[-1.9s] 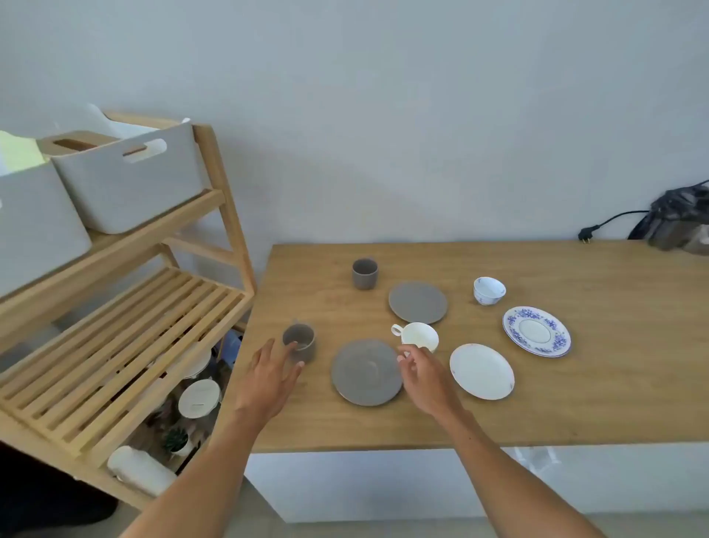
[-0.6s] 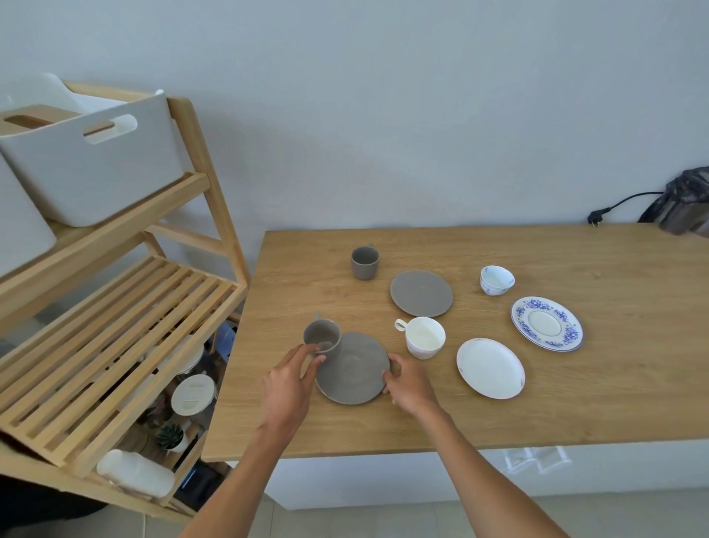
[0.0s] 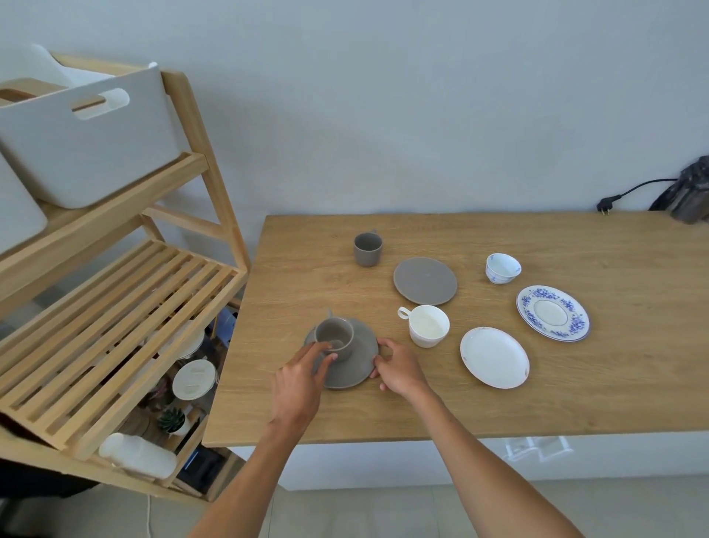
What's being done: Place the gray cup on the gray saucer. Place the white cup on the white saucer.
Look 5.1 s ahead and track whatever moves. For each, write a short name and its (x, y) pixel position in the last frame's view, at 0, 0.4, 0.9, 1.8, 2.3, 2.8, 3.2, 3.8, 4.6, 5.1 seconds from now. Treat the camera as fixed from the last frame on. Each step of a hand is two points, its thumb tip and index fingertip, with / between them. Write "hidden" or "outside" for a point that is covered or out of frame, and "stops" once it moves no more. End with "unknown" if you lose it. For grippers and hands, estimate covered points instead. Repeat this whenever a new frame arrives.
white cup with handle: (428, 325) (428, 325) (428, 325) (428, 325) (432, 317) (439, 307) (476, 313) (484, 325) (460, 328) (465, 325)
white saucer: (494, 357) (494, 357) (494, 357) (494, 357) (491, 358) (481, 343) (479, 336) (480, 341) (459, 339) (461, 336)
left hand: (335, 358)/(332, 348) (336, 355)/(333, 343) (336, 356)/(322, 334) (431, 339)/(420, 317) (442, 338)/(427, 330) (450, 325)/(432, 320) (485, 332)/(470, 325) (495, 347)/(482, 340) (473, 351)/(455, 336) (490, 289)/(471, 270)
right hand: (376, 355)/(377, 337) (373, 356)/(373, 339) (377, 355)/(372, 338) (521, 355)/(511, 341) (521, 350)/(511, 341) (512, 336)/(502, 328) (507, 328)/(499, 321) (504, 328)/(494, 321) (483, 328)/(470, 319) (538, 321)/(529, 307)

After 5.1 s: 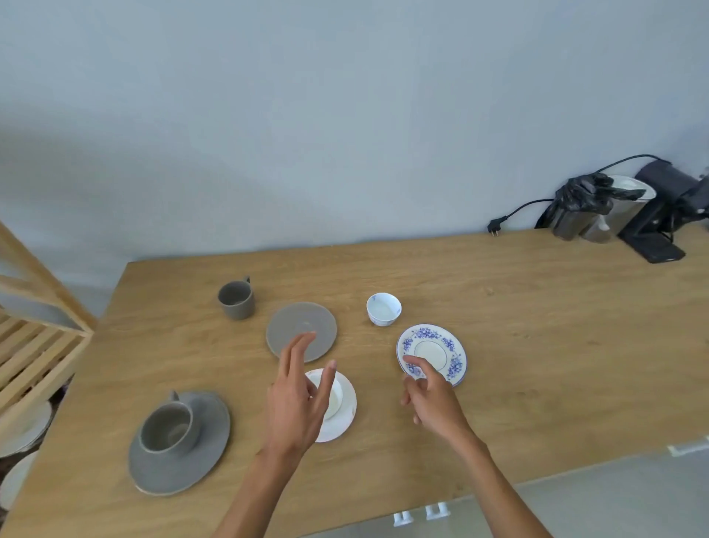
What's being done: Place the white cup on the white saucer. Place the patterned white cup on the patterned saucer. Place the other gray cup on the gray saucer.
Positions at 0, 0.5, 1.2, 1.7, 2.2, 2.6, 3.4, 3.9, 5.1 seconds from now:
patterned white cup: (383, 308) (383, 308) (377, 307) (380, 308) (393, 321) stops
blue patterned saucer: (431, 355) (431, 355) (420, 343) (399, 334) (397, 332) (397, 332) (398, 331) (393, 332) (393, 332)
left hand: (331, 363)/(315, 338) (388, 324)/(378, 306) (387, 320)/(377, 317) (393, 323)/(383, 321) (405, 334)/(395, 331) (407, 335)/(398, 330) (405, 336)/(393, 325) (330, 299)/(313, 283) (241, 299)/(236, 296)
right hand: (408, 376)/(401, 359) (470, 368)/(470, 355) (447, 337)/(442, 328) (424, 323)/(419, 319) (422, 320)/(418, 314) (423, 321)/(418, 313) (426, 321)/(420, 307) (398, 309)/(388, 303) (317, 330)/(317, 307)

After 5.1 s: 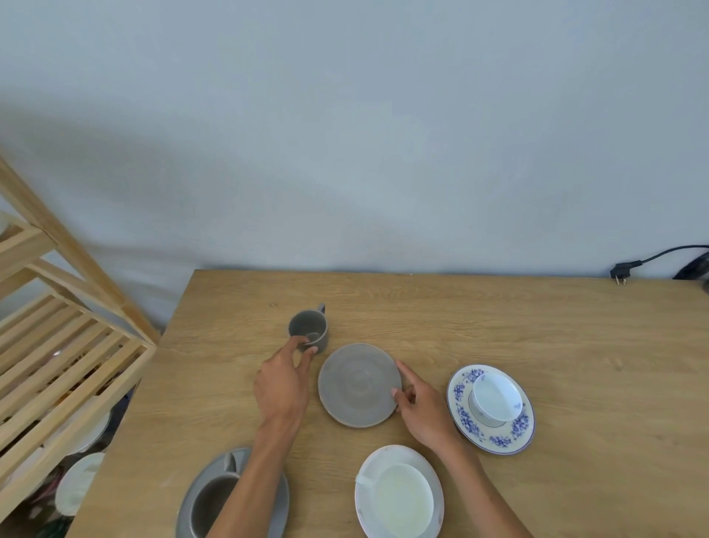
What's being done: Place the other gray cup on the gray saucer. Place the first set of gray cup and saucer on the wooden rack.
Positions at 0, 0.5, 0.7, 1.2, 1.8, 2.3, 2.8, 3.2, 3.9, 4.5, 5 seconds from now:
gray cup: (308, 331) (349, 358) (357, 363) (362, 367) (361, 368) (361, 368) (361, 366) (361, 357) (248, 465) outside outside
gray saucer: (359, 385) (363, 386) (362, 387) (362, 386) (362, 385) (362, 386) (360, 382) (356, 377) (259, 496) outside outside
left hand: (312, 346)/(306, 339) (350, 377)/(345, 365) (359, 385)/(354, 369) (364, 390)/(357, 372) (330, 375)/(316, 356) (340, 383)/(320, 365) (333, 382)/(327, 363) (318, 370)/(314, 349) (195, 518)/(180, 479) outside outside
right hand: (393, 388)/(394, 357) (397, 382)/(394, 355) (397, 382)/(396, 355) (397, 384)/(397, 357) (397, 384)/(397, 357) (393, 386)/(396, 357) (386, 387)/(392, 356) (393, 385)/(398, 353) (316, 465)/(314, 412) outside/(93, 506) outside

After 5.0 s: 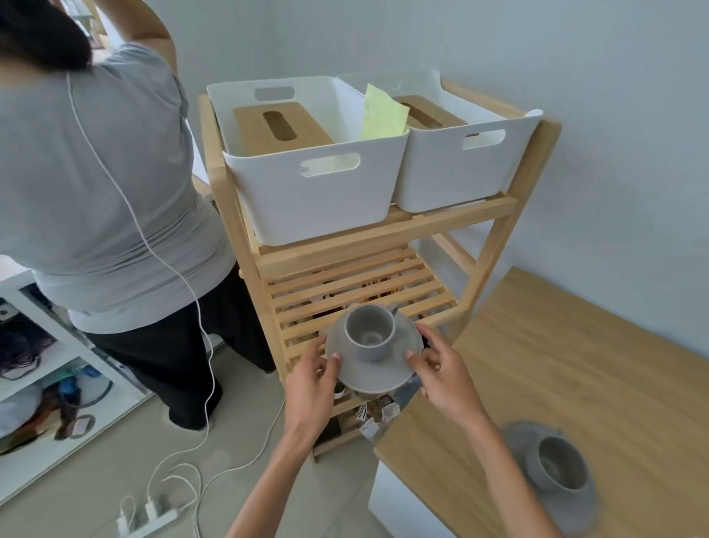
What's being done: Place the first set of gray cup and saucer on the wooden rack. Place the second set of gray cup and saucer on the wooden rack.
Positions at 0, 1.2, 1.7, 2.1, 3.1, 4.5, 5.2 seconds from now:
gray cup: (370, 332) (322, 274) (320, 276) (319, 276) (313, 265) stops
gray saucer: (373, 351) (324, 288) (324, 287) (322, 285) (316, 277) stops
left hand: (338, 352)/(328, 332) (300, 291)/(296, 286) (317, 294)/(302, 291) (325, 304)/(301, 291) (319, 296)/(298, 284) (505, 484)/(485, 439) (519, 477)/(500, 437)
right hand: (407, 351)/(412, 322) (344, 287)/(344, 275) (338, 295)/(340, 279) (336, 296)/(345, 273) (340, 289)/(341, 280) outside/(612, 521) (583, 507)/(591, 478)

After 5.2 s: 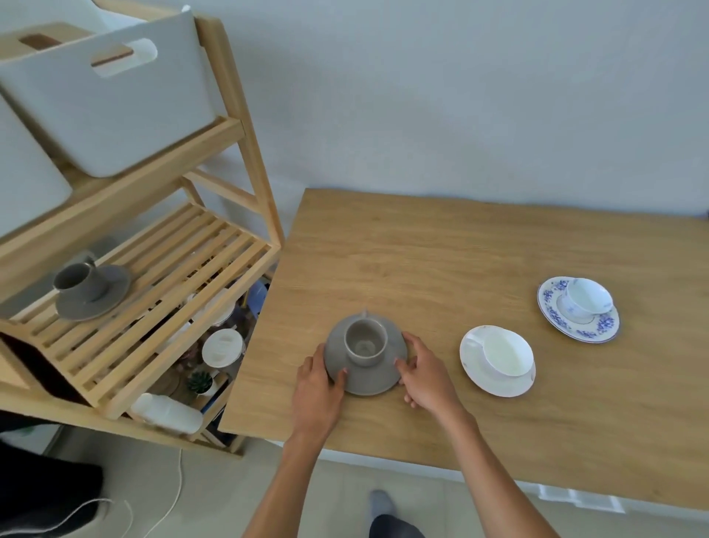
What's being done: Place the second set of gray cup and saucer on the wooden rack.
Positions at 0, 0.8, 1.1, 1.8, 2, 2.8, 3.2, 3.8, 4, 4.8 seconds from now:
gray cup: (366, 341) (332, 325) (285, 302) (188, 248) (186, 249) (184, 244) (180, 237) (178, 222) (178, 222) (173, 219)
gray saucer: (366, 355) (337, 340) (290, 316) (197, 259) (195, 262) (192, 256) (188, 249) (182, 229) stops
left hand: (346, 368)/(326, 344) (319, 357)/(289, 332) (273, 333)/(243, 309) (185, 276)/(166, 260) (185, 274)/(170, 259) (196, 279)/(164, 261) (193, 272)/(161, 257) (180, 248)/(160, 243) (180, 249)/(160, 245) (253, 267)/(239, 261)
right hand: (397, 358)/(399, 332) (368, 336)/(369, 308) (322, 311)/(322, 284) (226, 254)/(226, 234) (222, 256)/(220, 239) (205, 267)/(219, 237) (207, 262)/(215, 226) (193, 237)/(206, 210) (193, 237)/(208, 212) (294, 255)/(286, 238)

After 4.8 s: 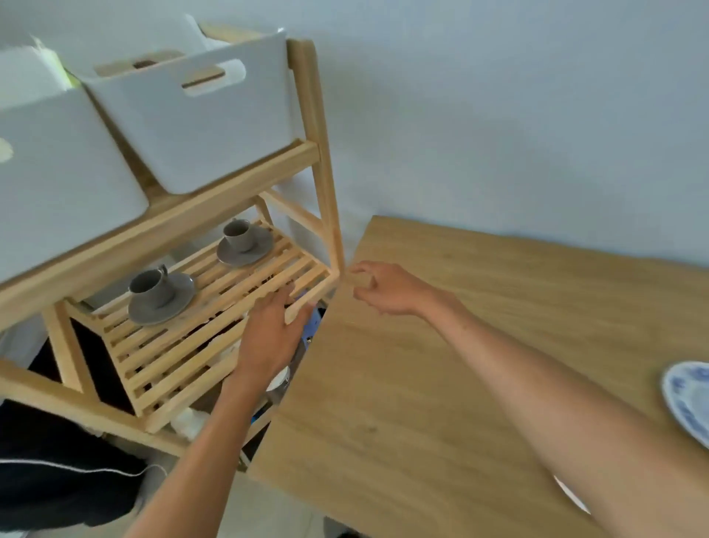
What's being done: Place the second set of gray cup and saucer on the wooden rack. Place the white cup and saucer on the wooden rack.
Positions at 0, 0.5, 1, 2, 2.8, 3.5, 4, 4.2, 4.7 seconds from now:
white cup with handle: (633, 474) (633, 474) (633, 474) (405, 369) (181, 335) (175, 339) stops
white saucer: (572, 495) (572, 495) (618, 482) (408, 382) (197, 345) (188, 349) (181, 346) stops
left hand: (310, 300)/(296, 290) (515, 421)/(498, 380) (579, 496)/(569, 451) (381, 401)/(374, 364) (184, 371)/(167, 354) (185, 373)/(159, 361) (196, 368)/(158, 359) (192, 368)/(157, 365) (273, 368)/(262, 357)
right hand: (356, 291)/(349, 270) (640, 421)/(633, 385) (676, 517)/(662, 477) (440, 390)/(436, 356) (225, 338)/(225, 315) (212, 357)/(211, 321) (208, 358)/(212, 319) (213, 356)/(214, 324) (334, 344)/(324, 334)

